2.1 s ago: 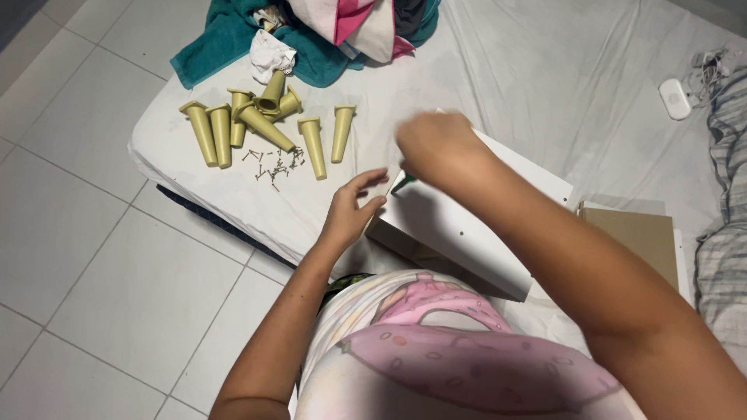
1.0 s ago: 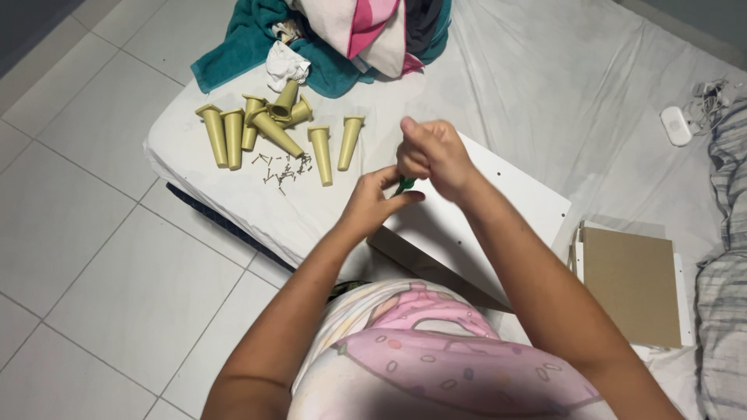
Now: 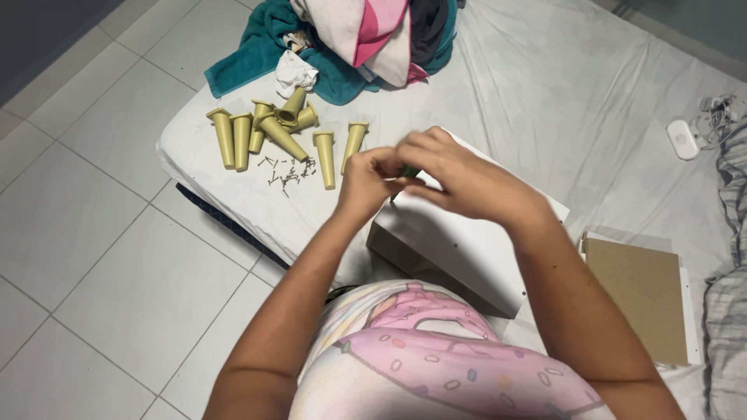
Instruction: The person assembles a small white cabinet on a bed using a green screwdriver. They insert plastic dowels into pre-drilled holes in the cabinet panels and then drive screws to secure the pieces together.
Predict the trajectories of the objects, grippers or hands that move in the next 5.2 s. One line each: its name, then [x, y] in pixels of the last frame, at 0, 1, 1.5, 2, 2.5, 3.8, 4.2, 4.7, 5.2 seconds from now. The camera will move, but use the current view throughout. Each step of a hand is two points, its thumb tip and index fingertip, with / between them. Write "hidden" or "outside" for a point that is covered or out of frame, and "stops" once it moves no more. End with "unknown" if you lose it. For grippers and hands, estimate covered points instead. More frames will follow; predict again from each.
green screwdriver: [407, 174] [395, 155] [384, 156] [388, 161] [397, 151] [409, 156] [409, 162] [454, 126] [527, 210]
left hand: [415, 179]/[410, 163] [401, 163]/[381, 144] [404, 160]/[378, 157] [396, 172]/[392, 161] [410, 164]/[400, 126] [402, 196]/[398, 156] [392, 201]/[390, 194] [362, 160]/[362, 150] [285, 171]/[284, 168]
right hand: [407, 191]/[398, 169] [375, 157]/[395, 138] [374, 171]/[391, 128] [386, 171]/[375, 145] [409, 143]/[401, 119] [418, 150]/[412, 120] [425, 153]/[410, 125] [477, 120]/[495, 102] [557, 201]/[577, 195]

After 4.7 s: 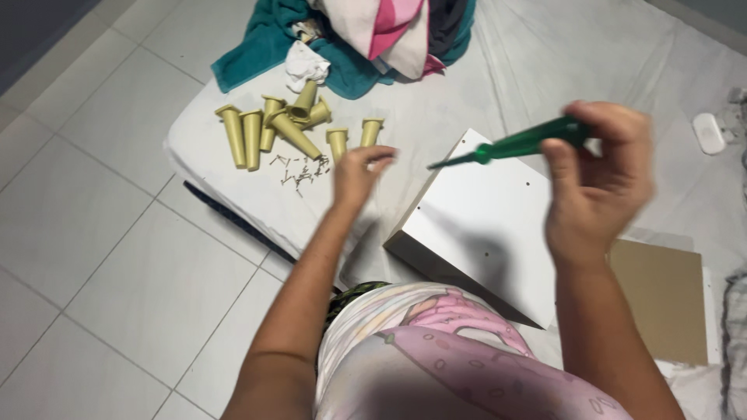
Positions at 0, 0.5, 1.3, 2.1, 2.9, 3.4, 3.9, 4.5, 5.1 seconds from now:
green screwdriver: [517, 145] [582, 226] [547, 242] [542, 245] [538, 236] [524, 234] [541, 237] [529, 235] [537, 230]
left hand: [391, 163]/[391, 153] [303, 169]/[302, 166] [461, 247]/[477, 238] [457, 264]/[474, 249] [516, 253]/[539, 207] [528, 242]/[504, 230] [534, 252]/[541, 222] [534, 250]/[533, 214] [544, 247]/[550, 206]
right hand: [545, 138]/[569, 120] [619, 218]/[643, 212] [580, 238]/[596, 223] [563, 239]/[580, 223] [537, 244]/[539, 216] [536, 234]/[559, 213] [563, 245]/[553, 217] [546, 189]/[536, 208] [558, 235]/[553, 213]

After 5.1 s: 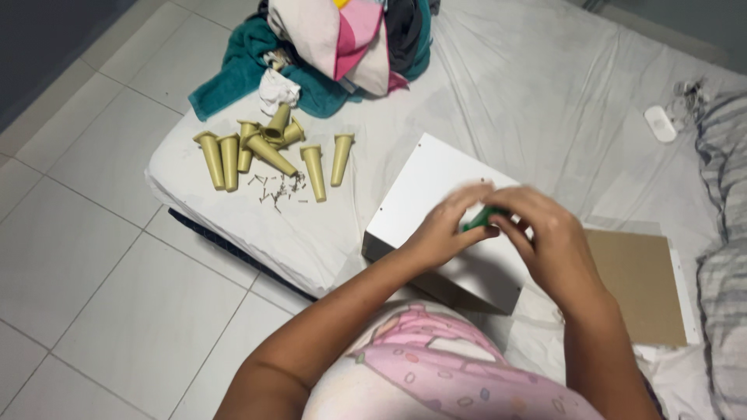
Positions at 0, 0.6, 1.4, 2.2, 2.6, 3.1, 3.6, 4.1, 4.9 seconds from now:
green screwdriver: [479, 219] [480, 217] [481, 217] [479, 216] [480, 216] [487, 216] [499, 233] [599, 224] [596, 238]
left hand: [491, 236]/[491, 198] [499, 242]/[484, 208] [480, 236]/[483, 203] [490, 231]/[463, 218] [487, 235]/[486, 209] [470, 261]/[474, 216] [462, 256]/[461, 249] [327, 174]/[335, 166] [325, 178]/[317, 165]
right hand: [492, 219]/[485, 200] [485, 221]/[489, 200] [484, 232]/[497, 173] [464, 223]/[486, 183] [491, 217]/[492, 183] [503, 218]/[512, 183] [496, 222]/[505, 214] [683, 231]/[662, 233] [623, 241]/[659, 232]

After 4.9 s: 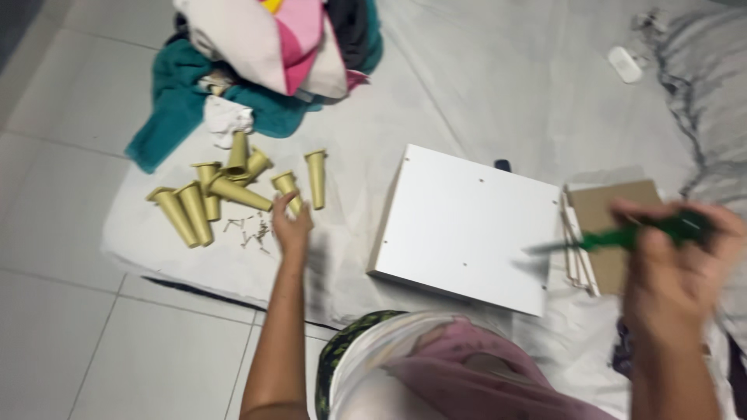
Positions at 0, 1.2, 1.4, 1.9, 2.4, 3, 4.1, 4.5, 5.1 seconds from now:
green screwdriver: [619, 238] [613, 266] [612, 265] [605, 272] [595, 276] [591, 282] [608, 293] [609, 278] [610, 267]
left hand: [306, 203]/[294, 191] [517, 276]/[556, 271] [516, 276]/[556, 272] [532, 286]/[563, 257] [578, 297]/[573, 278] [588, 308]/[597, 266] [609, 311]/[604, 280] [615, 306]/[626, 259] [612, 286]/[609, 255]
right hand: [648, 238]/[683, 226] [621, 256]/[665, 244] [616, 257]/[659, 247] [600, 268]/[630, 250] [597, 260]/[608, 249] [603, 283]/[615, 265] [630, 301]/[643, 259] [637, 285]/[646, 262] [610, 273]/[635, 249]

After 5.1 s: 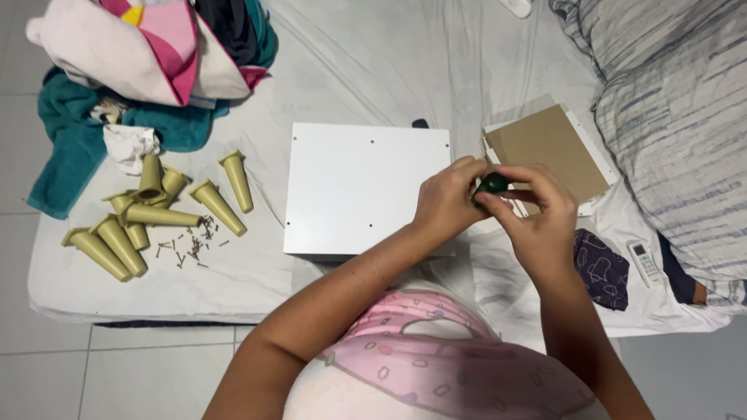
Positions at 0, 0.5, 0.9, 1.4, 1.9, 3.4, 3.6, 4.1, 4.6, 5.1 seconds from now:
green screwdriver: [488, 188] [494, 198] [486, 192] [487, 193] [485, 194] [491, 186] [491, 178] [483, 184] [498, 187] [521, 169]
left hand: [501, 204]/[492, 176] [492, 216]/[488, 190] [493, 214]/[500, 172] [498, 209]/[474, 186] [501, 213]/[484, 183] [492, 218]/[495, 188] [476, 206]/[487, 179] [480, 215]/[463, 188] [445, 227]/[448, 218] [300, 199]/[297, 191]
right hand: [481, 194]/[494, 165] [492, 219]/[494, 163] [502, 193]/[505, 173] [479, 194]/[510, 172] [471, 215]/[478, 172] [492, 180]/[512, 141] [508, 179]/[525, 135] [467, 189]/[487, 160] [507, 187]/[516, 151] [567, 172]/[565, 159]

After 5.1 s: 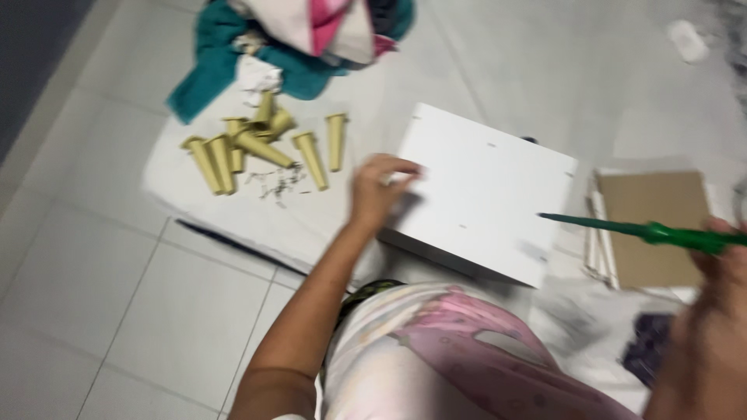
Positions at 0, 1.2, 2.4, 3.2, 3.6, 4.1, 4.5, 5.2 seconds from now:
green screwdriver: [665, 234] [649, 193] hidden [603, 227] [554, 183] [532, 289] [577, 202] [574, 167]
small white cabinet: [479, 196] [479, 196] [471, 206] [488, 208] [464, 198] [466, 192] [473, 177] [461, 208]
left hand: [410, 180]/[412, 171] [472, 206]/[478, 156] [384, 233]/[386, 207] [414, 168]/[410, 142] [405, 162]/[396, 153] [415, 250]/[428, 239] [442, 189]/[445, 179] [469, 154]/[442, 148]
right hand: [729, 258]/[730, 243] [654, 191]/[719, 196] [510, 291]/[528, 275] [584, 203]/[595, 216] [537, 183]/[550, 186] [489, 278]/[485, 265] [521, 204]/[519, 197] [519, 175]/[517, 153]

